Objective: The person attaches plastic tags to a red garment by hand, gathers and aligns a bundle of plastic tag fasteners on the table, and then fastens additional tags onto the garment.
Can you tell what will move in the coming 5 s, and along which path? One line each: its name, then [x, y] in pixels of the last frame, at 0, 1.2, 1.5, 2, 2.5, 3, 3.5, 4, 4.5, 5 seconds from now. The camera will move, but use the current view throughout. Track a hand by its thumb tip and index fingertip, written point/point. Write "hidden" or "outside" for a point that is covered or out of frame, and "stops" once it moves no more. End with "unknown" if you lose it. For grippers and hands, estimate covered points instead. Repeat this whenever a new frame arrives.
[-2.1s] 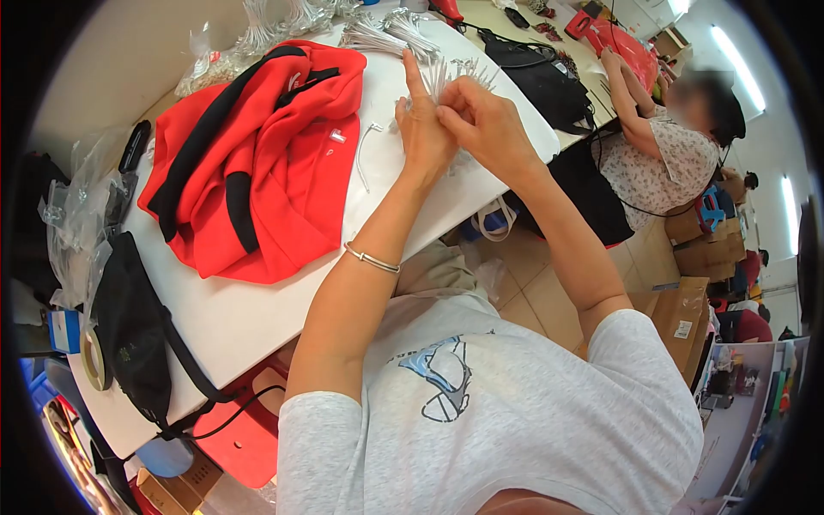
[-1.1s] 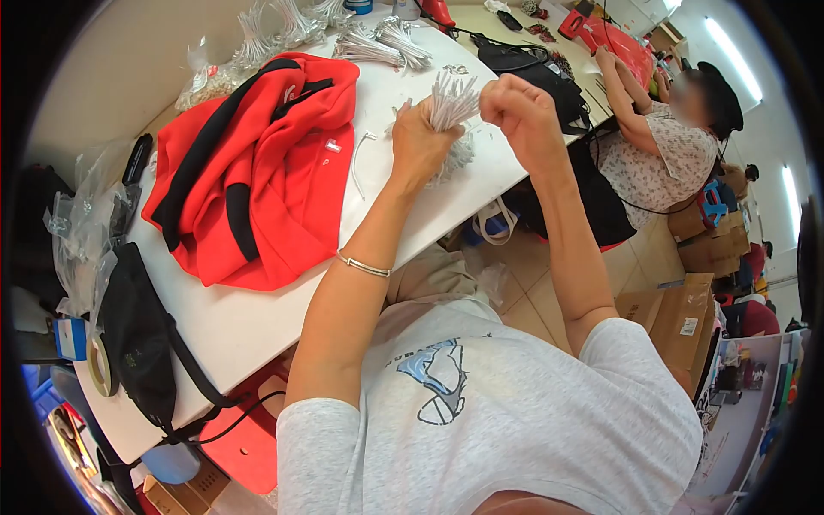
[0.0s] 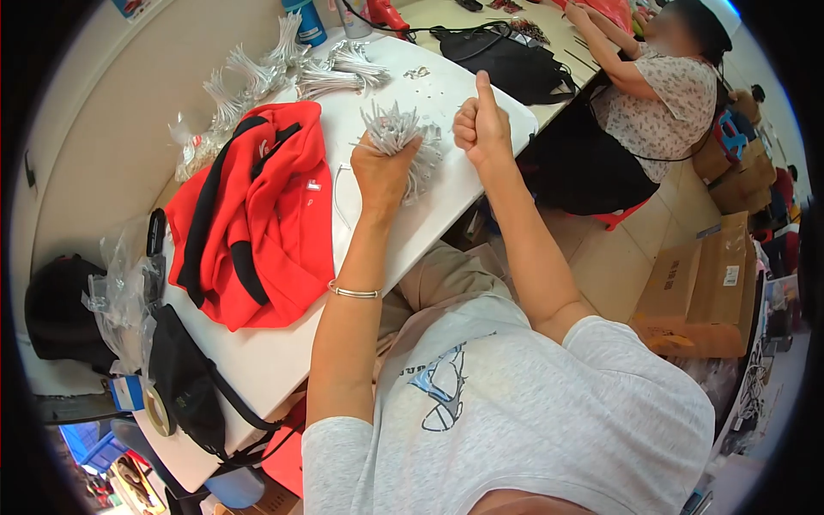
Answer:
bundle of white tag fasteners: [399, 142] [399, 138] [394, 136] [389, 143] [399, 154] [388, 159] [400, 146] [407, 143] [405, 152] [412, 160]
left hand: [415, 141]/[398, 131] [385, 137]/[359, 96] [383, 164]/[378, 149] [349, 133]/[339, 141] [321, 120]/[319, 141] [325, 105]/[339, 112] [352, 119]/[346, 91] [417, 153]/[384, 85] [423, 159]/[386, 77] [416, 159]/[401, 102]
right hand: [485, 76]/[477, 110] [388, 170]/[408, 86] [388, 165]/[407, 90] [386, 158]/[384, 143] [391, 168]/[388, 143] [388, 166]/[381, 146] [394, 155]/[391, 134] [406, 151]/[397, 134] [430, 149]/[419, 138] [421, 155]/[419, 156]

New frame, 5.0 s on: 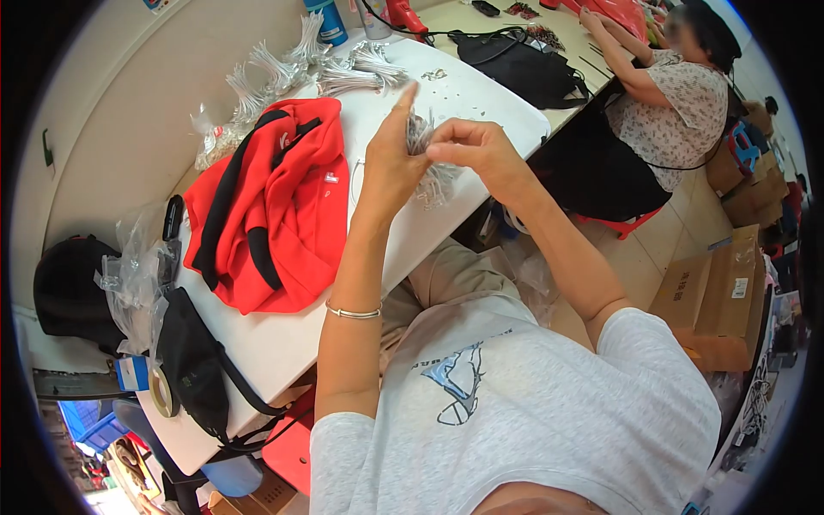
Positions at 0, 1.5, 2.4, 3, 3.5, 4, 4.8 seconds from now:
bundle of white tag fasteners: [429, 154] [423, 143] [425, 122] [427, 126] [426, 134] [433, 133] [437, 132]
left hand: [433, 155]/[420, 100] [336, 160]/[344, 152] [376, 140]/[361, 125] [425, 123]/[421, 112] [425, 122]/[421, 117] [431, 143]/[426, 120] [437, 137]/[434, 124]
right hand: [437, 149]/[436, 151] [419, 144]/[419, 129] [419, 133]/[419, 113] [451, 132]/[451, 123] [441, 129]/[443, 123] [453, 123]/[458, 114] [449, 124]/[454, 118]

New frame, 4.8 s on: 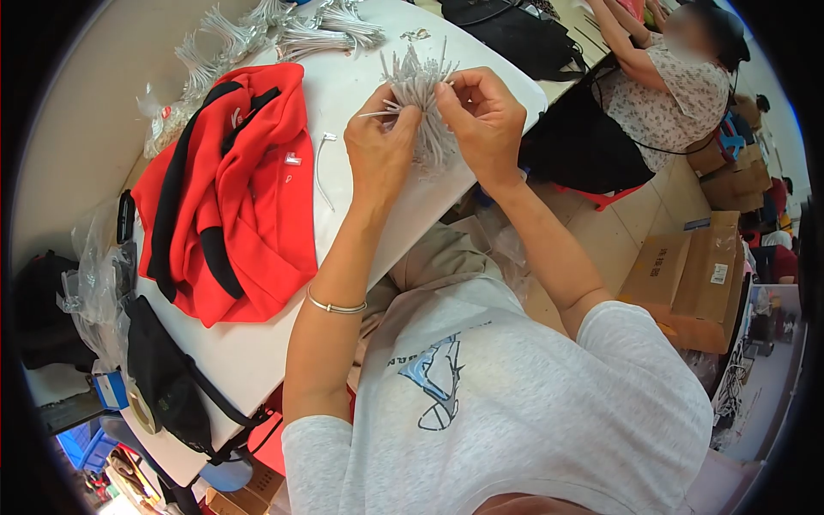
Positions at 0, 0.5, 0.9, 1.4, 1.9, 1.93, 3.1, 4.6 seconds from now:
bundle of white tag fasteners: [422, 106] [414, 107] [413, 118] [408, 115] [402, 117] [402, 117] [413, 106] [410, 120]
left hand: [421, 111]/[417, 95] [417, 111]/[412, 83] [412, 98]/[415, 96] [397, 99]/[407, 116] [393, 96]/[406, 113] [392, 97]/[405, 113] [419, 120]/[404, 89] [401, 99]/[406, 75]
right hand: [438, 97]/[445, 89] [431, 104]/[420, 89] [434, 105]/[419, 87] [437, 107]/[420, 92] [417, 108]/[417, 99] [417, 108]/[417, 99] [445, 119]/[441, 107] [429, 111]/[415, 91]

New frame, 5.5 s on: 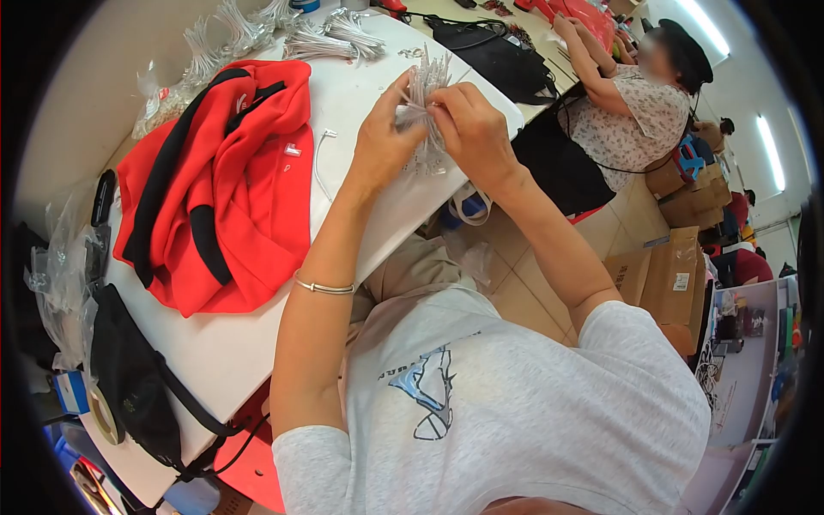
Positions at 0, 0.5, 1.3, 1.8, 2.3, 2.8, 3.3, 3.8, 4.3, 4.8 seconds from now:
bundle of white tag fasteners: [426, 109] [420, 100] [413, 114] outside [320, 3] stops
bundle of white tag fasteners: [355, 33] [355, 33] [355, 33] [355, 33] [355, 33] [355, 33] [355, 33] [355, 33] [353, 31] [392, 28]
left hand: [418, 114]/[414, 79] [428, 125]/[409, 79] [363, 68]/[375, 50] unknown
right hand: [434, 109]/[432, 99] [434, 94]/[432, 86] [411, 124]/[423, 103] outside [372, 12]/outside [534, 192]/[499, 84] [722, 147]/[733, 47] [715, 153]/[728, 94] [359, 41]/[373, 41] [398, 37]/[395, 46]

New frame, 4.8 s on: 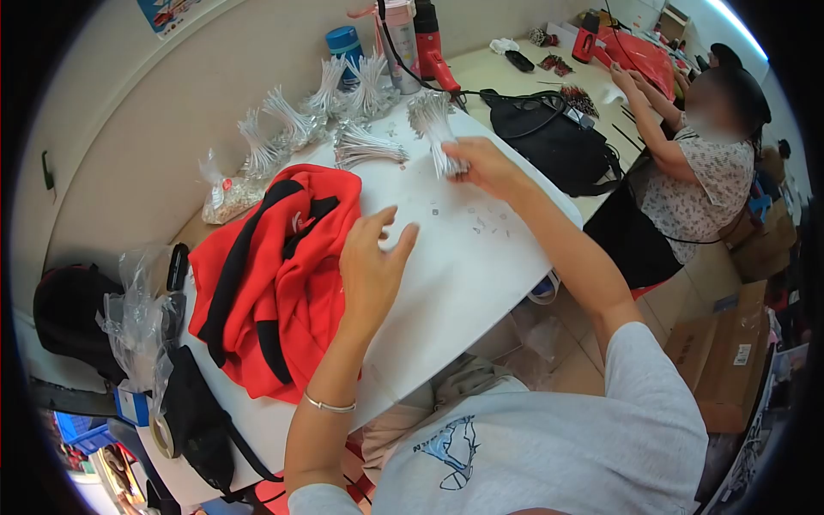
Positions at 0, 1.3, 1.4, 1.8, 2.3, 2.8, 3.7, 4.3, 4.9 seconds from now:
bundle of white tag fasteners: [438, 134] [452, 243] [454, 245] [454, 258] [440, 269] [439, 222] [423, 233] [398, 246] [398, 246]
left hand: [408, 232]/[393, 214] [430, 240]/[433, 230] [432, 244]/[437, 234] [427, 255]/[434, 250] [426, 304]/[421, 304] [315, 334]/[313, 345] [170, 316]/[158, 299] [424, 287]/[371, 243] [408, 297]/[360, 254]
right hand: [444, 146]/[443, 155] [446, 212]/[452, 218] [447, 211]/[453, 218] [438, 214]/[450, 225] [439, 220]/[450, 230] [444, 200]/[441, 203] [414, 190]/[410, 198] [405, 208]/[383, 232] [439, 226]/[417, 166]

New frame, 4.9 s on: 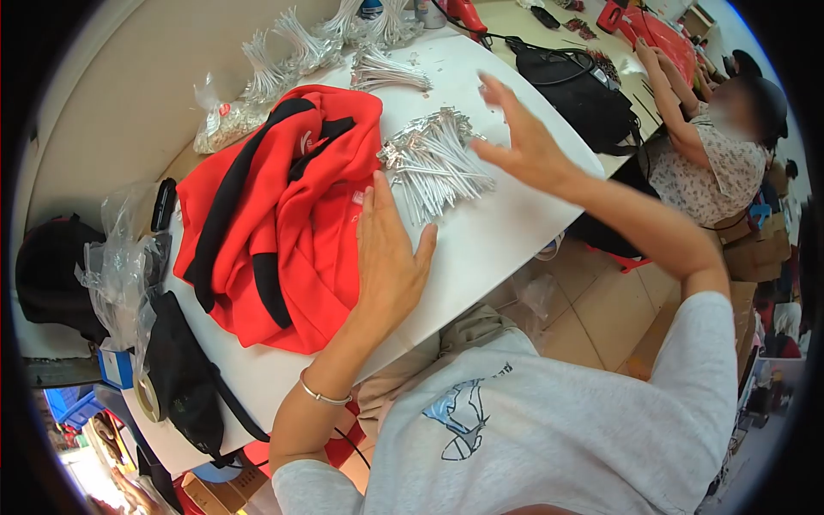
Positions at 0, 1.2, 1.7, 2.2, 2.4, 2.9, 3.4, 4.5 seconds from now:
bundle of white tag fasteners: [433, 161] [415, 136] [402, 138] stops
left hand: [433, 228]/[381, 178] [343, 178]/[345, 168] [355, 180]/[356, 170] [350, 185]/[352, 172] [360, 189]/[357, 173] [358, 188]/[358, 174] [350, 186]/[353, 176] [344, 189]/[351, 181]
right hand: [473, 154]/[461, 85] [412, 149]/[409, 146] [400, 145]/[397, 145] [379, 179]/[375, 182] [379, 187]/[377, 188] [374, 188]/[371, 187] [376, 179]/[367, 175] [377, 190]/[366, 187]

